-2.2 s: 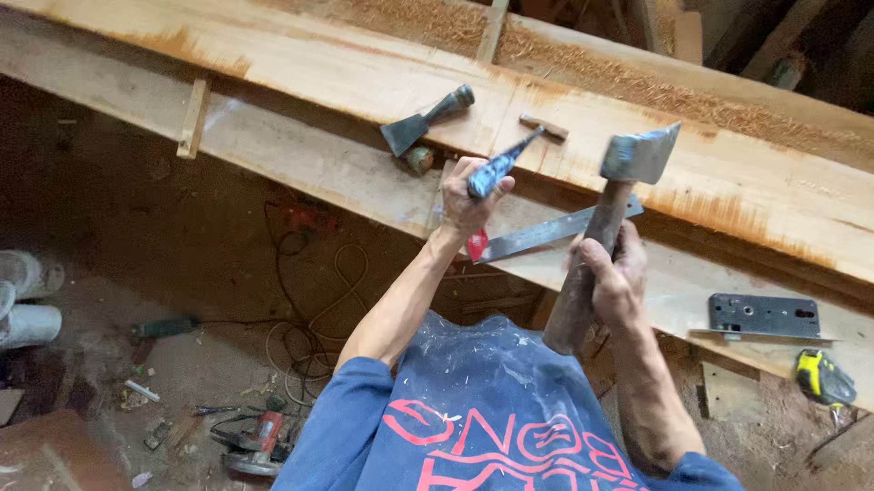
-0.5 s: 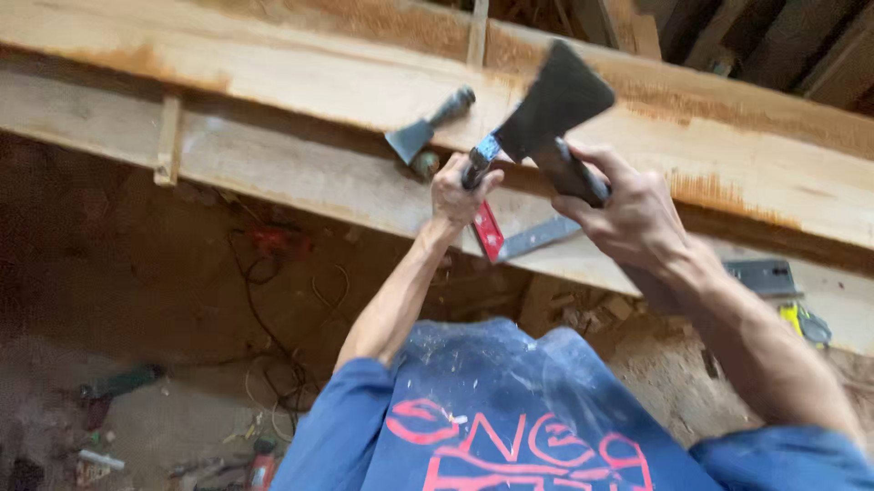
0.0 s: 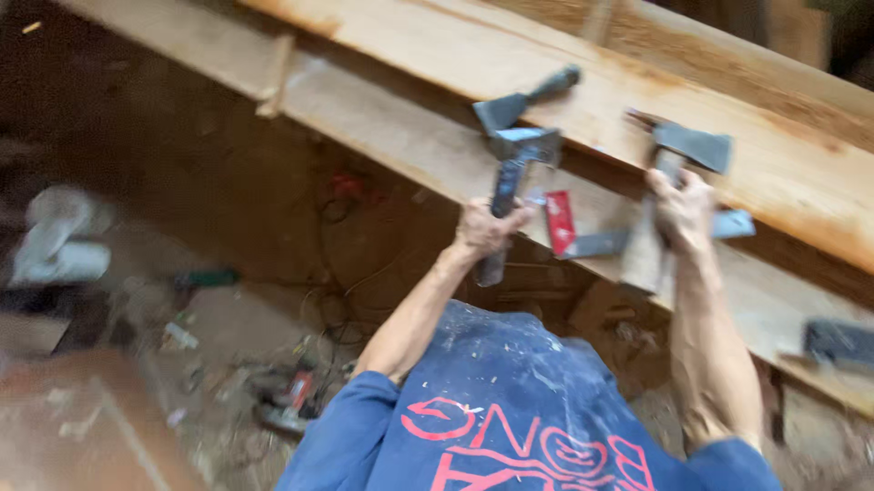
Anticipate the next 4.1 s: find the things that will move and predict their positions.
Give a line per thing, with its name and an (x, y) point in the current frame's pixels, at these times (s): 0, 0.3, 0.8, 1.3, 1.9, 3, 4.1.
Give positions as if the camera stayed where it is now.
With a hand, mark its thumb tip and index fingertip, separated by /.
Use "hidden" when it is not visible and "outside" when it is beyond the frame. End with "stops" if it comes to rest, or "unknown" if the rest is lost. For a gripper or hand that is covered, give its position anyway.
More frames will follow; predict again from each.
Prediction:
small hatchet with blue paint: (505, 191) (509, 198) (524, 222) (529, 230) (533, 225) (542, 227) (547, 229)
large dark hatchet with wooden handle: (662, 191) (689, 189) stops
left hand: (532, 212)/(523, 210) (524, 218)/(510, 207) (528, 233)/(517, 214) (533, 239)/(526, 221) (542, 240)/(528, 222) (544, 259)/(551, 241) (524, 234)/(532, 220)
right hand: (650, 169)/(666, 169) (603, 188)/(625, 155) (563, 250)/(569, 191) (576, 260)/(590, 195) (570, 271)/(597, 206) (559, 264)/(575, 197) (606, 266)/(609, 206)

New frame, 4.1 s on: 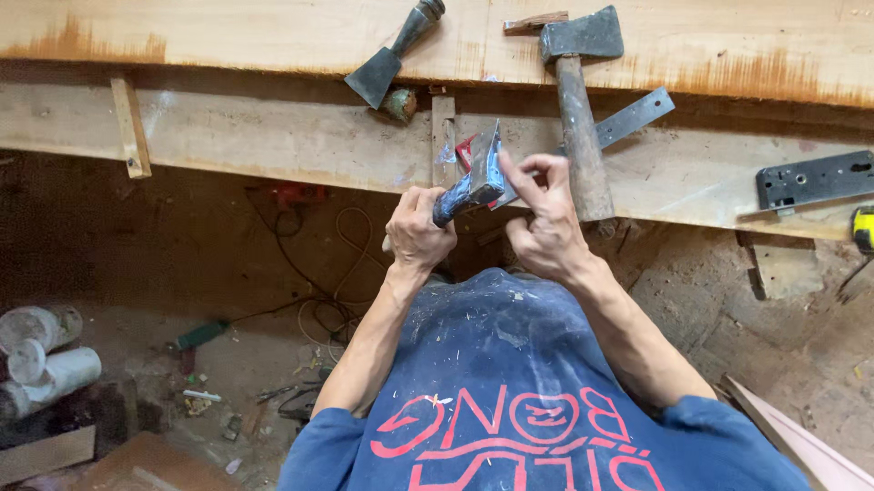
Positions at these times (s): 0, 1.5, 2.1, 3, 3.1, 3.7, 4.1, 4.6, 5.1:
small hatchet with blue paint: (462, 195) (450, 167) (445, 171) (366, 155) (362, 162) (306, 237) (294, 251) (300, 250) (308, 242)
large dark hatchet with wooden handle: (576, 112) (576, 112) (576, 112) (567, 130) (540, 140) (395, 229) (393, 156) (397, 133) (401, 141)
left hand: (442, 209)/(441, 193) (471, 193)/(436, 189) (436, 193)/(419, 154) (407, 163)/(384, 158) (398, 163)/(376, 153) (325, 206)/(315, 198) (299, 223)/(293, 226) (308, 229)/(301, 228) (315, 221)/(306, 220)
right hand: (526, 218)/(500, 159) (534, 223)/(535, 176) (497, 233)/(517, 138) (552, 141)/(550, 123) (528, 171)/(531, 133) (406, 249)/(376, 192) (365, 222)/(357, 158) (380, 189)/(370, 166) (368, 217)/(359, 152)

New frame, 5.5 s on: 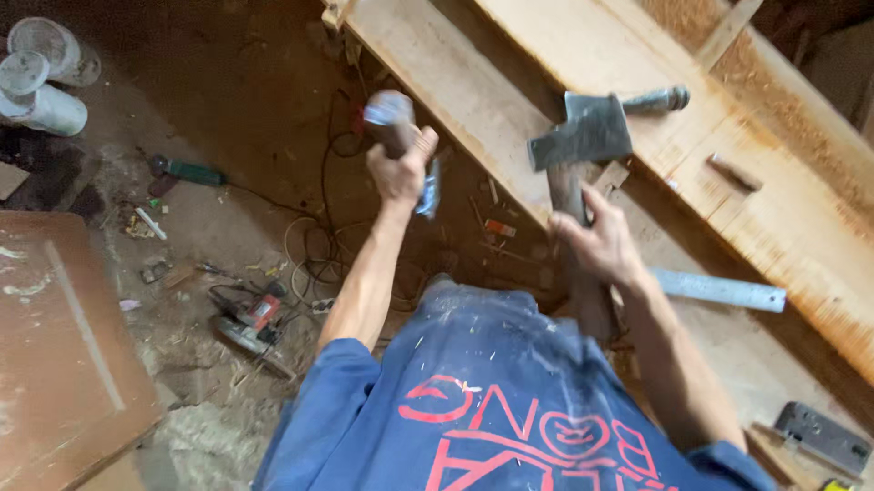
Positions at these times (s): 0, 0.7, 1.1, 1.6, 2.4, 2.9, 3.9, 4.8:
small hatchet with blue paint: (403, 150) (460, 166) (493, 182) (499, 180) (598, 178) (635, 139) (550, 166) (168, 183)
large dark hatchet with wooden handle: (574, 205) (584, 193) (584, 193) (584, 193) (584, 193) (584, 193) (539, 167) (217, 206)
left hand: (426, 134)/(421, 137) (395, 121)/(430, 118) (432, 137)/(476, 141) (436, 133)/(473, 145) (556, 179)/(573, 164) (510, 254)/(510, 232) (405, 260)/(401, 252) (179, 193)/(204, 183)
right hand: (551, 219)/(564, 181) (563, 214)/(592, 173) (533, 250)/(587, 196) (546, 270)/(569, 225) (612, 196)/(607, 167) (618, 170)/(660, 116) (564, 200)/(583, 171) (188, 205)/(187, 189)

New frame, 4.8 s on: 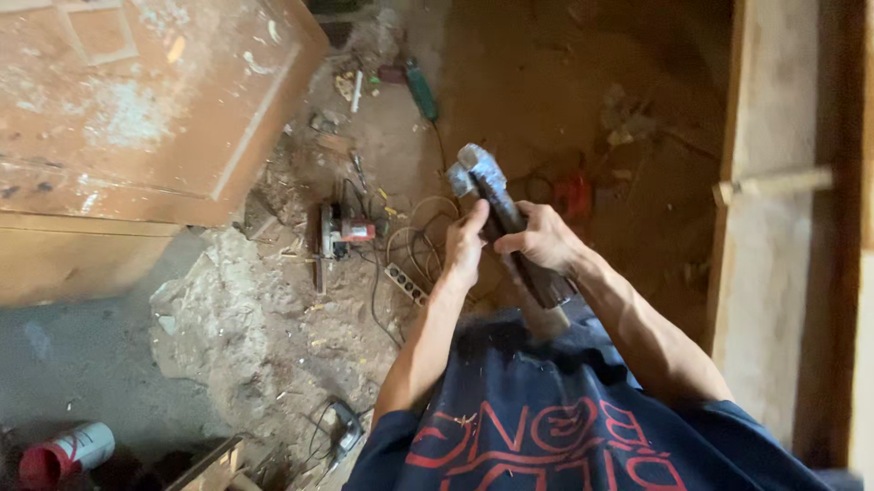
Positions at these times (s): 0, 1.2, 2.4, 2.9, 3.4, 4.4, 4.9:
small hatchet with blue paint: (505, 218) outside outside outside hidden hidden hidden
large dark hatchet with wooden handle: (508, 259) outside hidden hidden hidden hidden hidden
left hand: (480, 203)/(494, 204) outside outside outside outside outside outside
right hand: (498, 246)/(500, 222) outside outside outside outside outside outside

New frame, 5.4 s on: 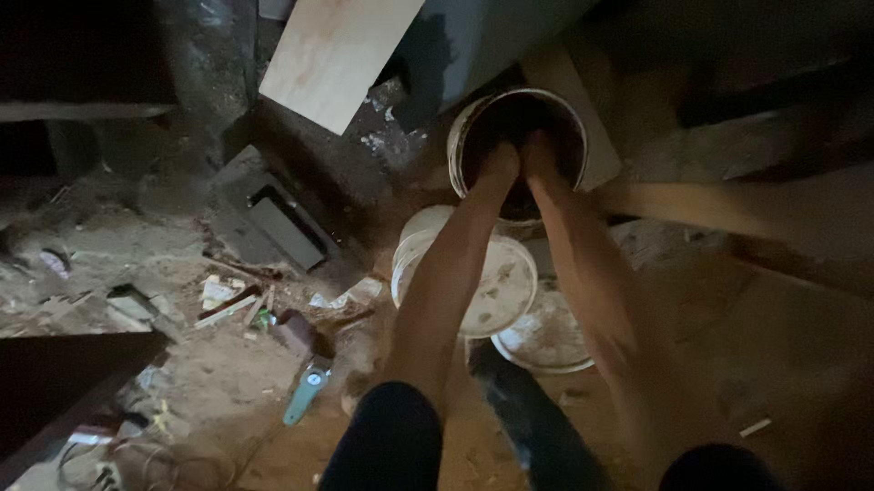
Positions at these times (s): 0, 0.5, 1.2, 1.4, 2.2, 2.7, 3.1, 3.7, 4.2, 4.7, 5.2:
left hand: (509, 137)/(501, 139) (438, 212)/(436, 219) outside outside outside outside outside outside outside outside outside
right hand: (512, 142)/(523, 143) (502, 146)/(513, 155) outside outside outside outside outside outside outside outside outside

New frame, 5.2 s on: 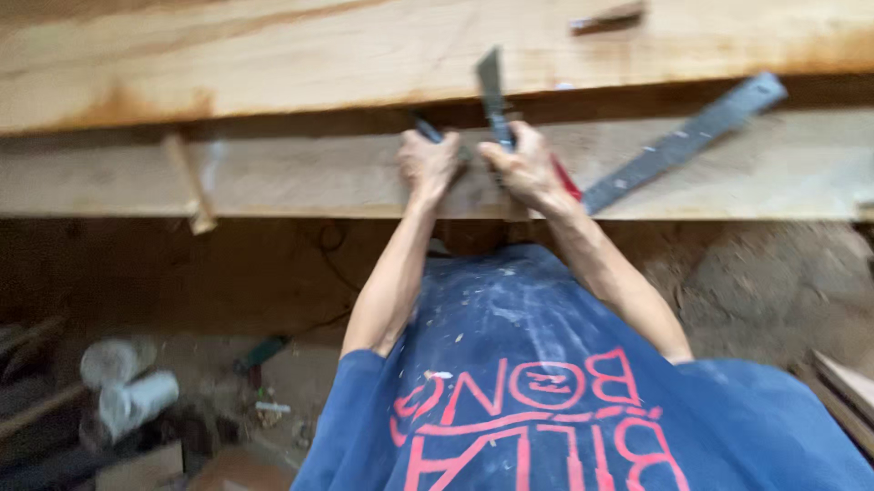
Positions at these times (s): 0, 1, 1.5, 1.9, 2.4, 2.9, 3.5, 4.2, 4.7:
wide-blade chisel: (497, 116) (474, 129) (585, 143) (614, 160) (629, 186) (718, 202) (617, 223) (300, 390) (238, 380)
narrow chisel with greenish handle: (437, 139) (477, 87) (624, 107) (658, 132) (678, 157) (779, 168) (631, 192) (267, 415) (191, 407)
steel try square with red stock: (669, 153) (669, 153) (636, 150) (642, 153) (665, 154) (706, 155) (585, 142) (294, 306) (247, 306)
short brown carpenter's pencil: (608, 20) (611, 30) (733, 154) (740, 183) (751, 225) outside outside (268, 404) (173, 350)
dark metal mortise lock: outside outside outside outside outside outside (825, 172) (274, 376) (193, 341)
left hand: (453, 137)/(432, 144) (507, 139)/(502, 131) (599, 170)/(598, 163) (627, 186)/(622, 186) (665, 205)/(656, 213) (759, 210)/(741, 217) (657, 207)/(648, 213) (284, 376)/(297, 363) (229, 366)/(228, 366)
right hand: (485, 146)/(499, 145) (604, 21)/(611, 17) (667, 147)/(722, 156) (667, 155)/(665, 150) (738, 214)/(711, 199) outside (796, 225)/(786, 182) (334, 388)/(308, 369) (237, 323)/(222, 340)

